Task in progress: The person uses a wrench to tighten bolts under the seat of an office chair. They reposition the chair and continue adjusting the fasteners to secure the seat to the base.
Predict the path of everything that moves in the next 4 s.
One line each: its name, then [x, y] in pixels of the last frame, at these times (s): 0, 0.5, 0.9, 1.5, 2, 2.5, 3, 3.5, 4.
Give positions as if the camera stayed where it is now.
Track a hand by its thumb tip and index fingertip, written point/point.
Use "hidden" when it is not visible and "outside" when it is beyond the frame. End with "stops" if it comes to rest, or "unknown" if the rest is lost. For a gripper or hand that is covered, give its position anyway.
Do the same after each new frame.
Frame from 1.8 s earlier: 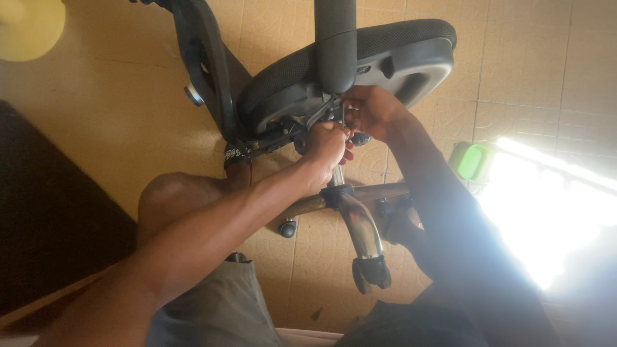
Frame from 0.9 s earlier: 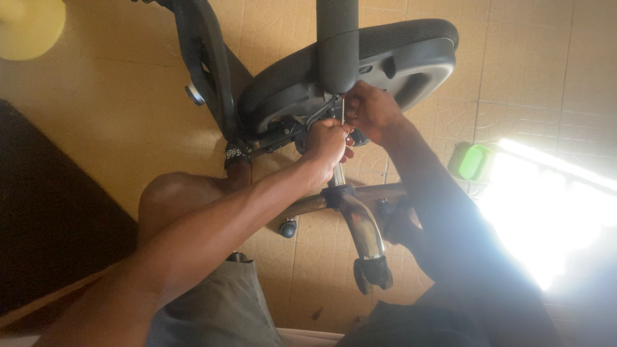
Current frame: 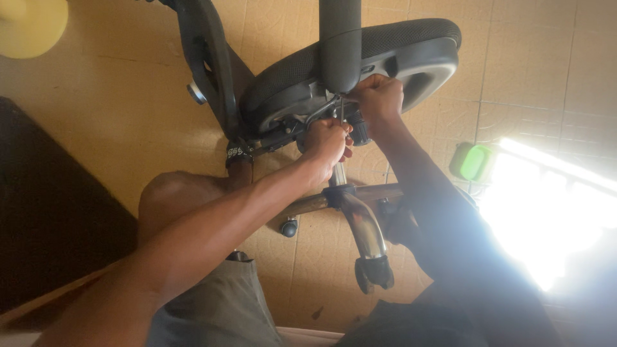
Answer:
right hand: [348, 93]/[354, 92] [353, 90]/[344, 96] [349, 97]/[342, 102] [359, 95]/[354, 93] [354, 91]/[348, 98] [349, 96]/[356, 91] [360, 91]/[349, 98] [348, 96]/[355, 99] [360, 90]/[346, 102]

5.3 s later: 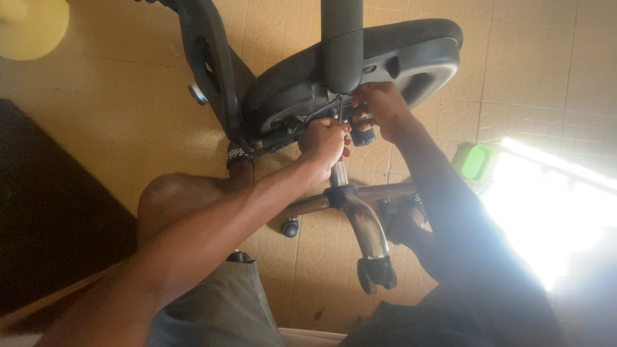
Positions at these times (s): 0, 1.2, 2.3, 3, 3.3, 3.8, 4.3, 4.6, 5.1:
silver hex wrench: [341, 113] [340, 115] [340, 109] [432, 140] [496, 171] [489, 180] [463, 168] [437, 166] [346, 156]
left hand: [345, 126]/[350, 132] [344, 125]/[349, 132] [342, 123]/[347, 129] [427, 155]/[431, 156] [490, 179]/[489, 186] [483, 190]/[478, 190] [458, 177]/[457, 179] [432, 180]/[431, 180] [356, 173]/[341, 181]
right hand: [357, 91]/[350, 98] [348, 94]/[357, 93] [382, 106]/[372, 117] [452, 144]/[444, 146] [507, 197]/[503, 198] [484, 199]/[484, 201] [486, 185]/[478, 182] [471, 154]/[461, 158] [360, 166]/[349, 161]

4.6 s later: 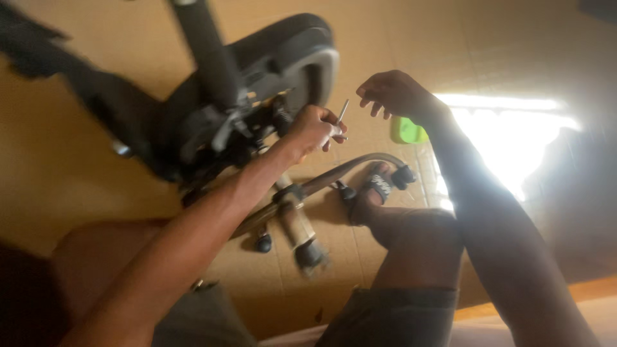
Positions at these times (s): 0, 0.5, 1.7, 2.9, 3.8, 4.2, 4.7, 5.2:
silver hex wrench: [342, 114] [246, 142] [241, 126] [252, 119] [257, 111] [253, 112] [254, 110] [261, 111]
left hand: [343, 129]/[343, 129] [261, 153]/[253, 166] [214, 131]/[217, 137] [236, 132]/[230, 133] [230, 141]/[236, 140] [191, 127]/[195, 127] [221, 127]/[224, 134] [225, 122]/[223, 119]
right hand: [369, 90]/[366, 97] [260, 145]/[254, 145] [243, 134]/[243, 134] [261, 130]/[261, 134] [257, 105]/[261, 101] [255, 101]/[256, 103] [257, 103]/[255, 103] [273, 103]/[264, 105]

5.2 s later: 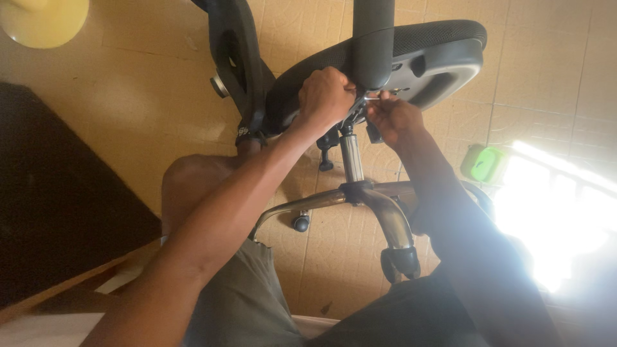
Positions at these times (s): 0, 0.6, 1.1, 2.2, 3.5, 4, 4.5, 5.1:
right hand: [388, 97]/[380, 95] [363, 107]/[359, 105] [373, 104]/[370, 97] [366, 110]/[362, 96] [370, 105]/[360, 93] [366, 108]/[361, 99] [372, 106]/[368, 93] [370, 102]/[365, 98]

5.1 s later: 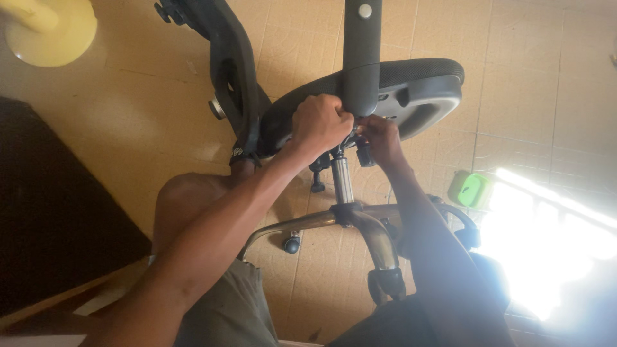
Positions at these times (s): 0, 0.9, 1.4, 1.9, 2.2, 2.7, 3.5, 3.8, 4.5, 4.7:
black office chair with chrome base: [325, 120] [325, 120] [325, 120] [325, 120] [325, 122] [331, 127] [317, 154] [319, 153] [310, 158] [310, 158]
silver hex wrench: [360, 126] [364, 127] [370, 151] [375, 173] [377, 186] [372, 183] [363, 178] [357, 172] [431, 131] [441, 175]
left hand: [344, 116]/[340, 121] [322, 133]/[335, 75] [324, 129]/[325, 73] [318, 175]/[313, 172] [303, 223]/[302, 222] [294, 221]/[290, 215] [268, 198]/[274, 193] [266, 203]/[278, 197] [331, 145]/[330, 150] [368, 152]/[371, 143]
right hand: [361, 129]/[356, 124] [361, 124]/[361, 133] [363, 118]/[360, 113] [392, 132]/[388, 139] [389, 161]/[386, 167] [382, 195]/[384, 197] [364, 195]/[371, 191] [367, 187]/[371, 192] [430, 140]/[421, 148] [427, 196]/[439, 164]

